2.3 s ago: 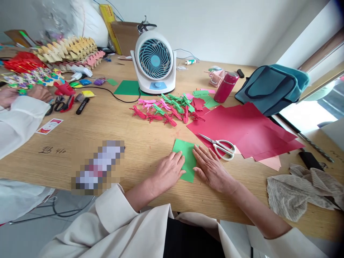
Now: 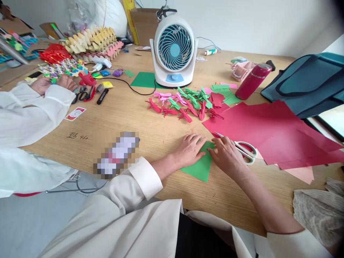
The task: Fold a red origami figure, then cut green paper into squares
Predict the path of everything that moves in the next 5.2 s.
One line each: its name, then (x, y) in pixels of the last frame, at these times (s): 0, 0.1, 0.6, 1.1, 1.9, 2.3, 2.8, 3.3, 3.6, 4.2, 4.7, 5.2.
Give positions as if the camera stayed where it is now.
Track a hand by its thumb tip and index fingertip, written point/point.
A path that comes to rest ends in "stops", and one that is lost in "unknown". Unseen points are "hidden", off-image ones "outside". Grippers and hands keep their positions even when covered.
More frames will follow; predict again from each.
green paper square: (200, 163) (199, 164) (202, 162) (207, 145) (205, 138) (205, 138) (194, 126) (187, 124) stops
white-handled scissors: (240, 148) (240, 148) (240, 148) (240, 148) (240, 148) (240, 148) (233, 145) (234, 145) (232, 148) (218, 160) (219, 158) (220, 156)
left hand: (205, 153)/(207, 139) (205, 153)/(207, 140) (205, 149)/(208, 133) (206, 142)/(204, 140) (192, 127)/(203, 131) (206, 144)/(208, 141) (194, 130)/(195, 128) (187, 126)/(187, 124) (185, 124)/(184, 124) (185, 122)/(185, 123) (187, 123)/(187, 122) (188, 124)/(188, 122)
right hand: (209, 148)/(211, 142) (208, 148)/(211, 143) (209, 144)/(213, 138) (223, 136)/(229, 128) (212, 142)/(206, 140) (214, 141)/(210, 144) (237, 147)/(237, 145) (237, 148)/(238, 146) (229, 154)/(218, 151) (220, 159)/(204, 169) (223, 157)/(206, 168) (223, 155)/(207, 166)

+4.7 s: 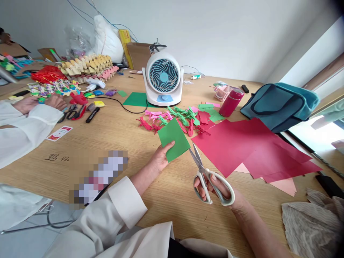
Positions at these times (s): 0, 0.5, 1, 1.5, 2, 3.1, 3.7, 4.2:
green paper square: (174, 140) (175, 140) (174, 140) (174, 140) (176, 142) (179, 144) (182, 146) (182, 146)
left hand: (176, 142)/(177, 140) (178, 143)/(177, 140) (178, 143)/(177, 140) (178, 142)/(177, 139) (179, 144)/(179, 141) (182, 148)/(182, 144) (184, 150)/(184, 145) (185, 150)/(184, 146)
right hand: (210, 176)/(196, 187) (211, 174)/(196, 185) (209, 173)/(198, 183) (207, 172)/(200, 183) (208, 172)/(197, 183) (207, 170)/(197, 181) stops

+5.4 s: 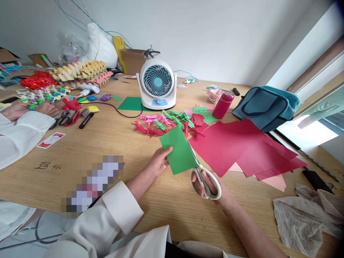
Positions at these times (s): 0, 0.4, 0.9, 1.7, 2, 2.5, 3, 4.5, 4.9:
green paper square: (178, 150) (179, 152) (180, 152) (181, 154) (182, 154) (182, 156) (184, 158) (185, 163) (187, 162)
white-handled scissors: (202, 172) (201, 173) (201, 172) (202, 172) (202, 172) (203, 171) (204, 170) (206, 169) (216, 165)
left hand: (174, 147)/(175, 147) (176, 150)/(177, 149) (176, 150)/(179, 148) (178, 152)/(180, 150) (178, 152)/(180, 150) (179, 153)/(181, 152) (180, 155)/(182, 154) (184, 159)/(186, 157) (184, 159)/(186, 156)
right hand: (201, 171)/(192, 182) (201, 171)/(192, 181) (201, 171)/(192, 180) (201, 170)/(194, 180) (201, 170)/(194, 182) (201, 170)/(202, 189) (202, 169)/(202, 187) (204, 168)/(197, 178) (218, 163)/(204, 171)

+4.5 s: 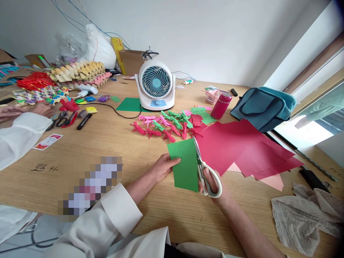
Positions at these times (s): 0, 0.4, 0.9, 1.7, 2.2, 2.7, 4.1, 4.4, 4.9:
green paper square: (184, 164) (186, 163) (183, 157) (181, 157) (181, 157) (185, 155) (178, 155) (179, 155) (183, 155)
white-handled scissors: (204, 170) (215, 166) (219, 156) (232, 173) stops
left hand: (182, 160)/(185, 158) (182, 159)/(185, 157) (180, 155)/(180, 153) (179, 154)/(179, 150) (181, 155)/(179, 153) (179, 154)/(179, 155) (176, 151)/(175, 151) (176, 151)/(176, 148) (178, 153)/(176, 149)
right hand: (203, 168)/(195, 179) (216, 164)/(203, 171) (219, 162)/(223, 164) (203, 164)/(198, 161) (193, 166)/(197, 172) (199, 163)/(199, 169) (238, 156)/(237, 157) (233, 154)/(232, 151) (194, 165)/(197, 153)

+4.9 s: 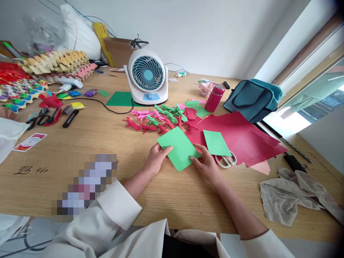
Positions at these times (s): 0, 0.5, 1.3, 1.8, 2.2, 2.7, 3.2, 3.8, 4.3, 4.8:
green paper square: (178, 148) (180, 152) (183, 152) (179, 158) (177, 162) (175, 167) (178, 164) (178, 165) (174, 160) (175, 160)
left hand: (174, 147)/(171, 143) (170, 147)/(167, 138) (174, 152)/(175, 144) (174, 152)/(176, 145) (174, 154)/(177, 153) (171, 152)/(176, 152) (175, 155)/(177, 153) (180, 159)/(177, 160) (175, 151)/(172, 154) (176, 152)/(172, 155)
right hand: (190, 157)/(192, 146) (195, 157)/(193, 155) (196, 163)/(194, 159) (194, 166)/(194, 164) (193, 166)/(194, 166) (193, 174)/(193, 172) (196, 165)/(200, 166) (192, 156)/(194, 158) (192, 159)/(195, 146) (208, 159)/(209, 148)

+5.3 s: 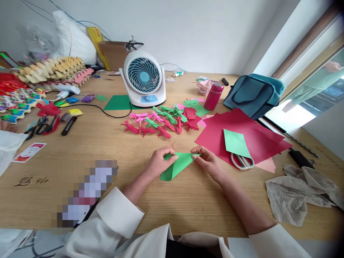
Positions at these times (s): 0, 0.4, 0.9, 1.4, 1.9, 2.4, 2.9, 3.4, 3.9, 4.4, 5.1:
right hand: (193, 155)/(192, 153) (193, 157)/(192, 158) (191, 114)/(186, 114) (197, 121)/(193, 117) (197, 119)/(195, 115) (206, 107)/(208, 104) (196, 115)/(196, 110) (201, 115)/(199, 112) (189, 156)/(188, 149) (190, 156)/(191, 153) (193, 153)/(192, 153)

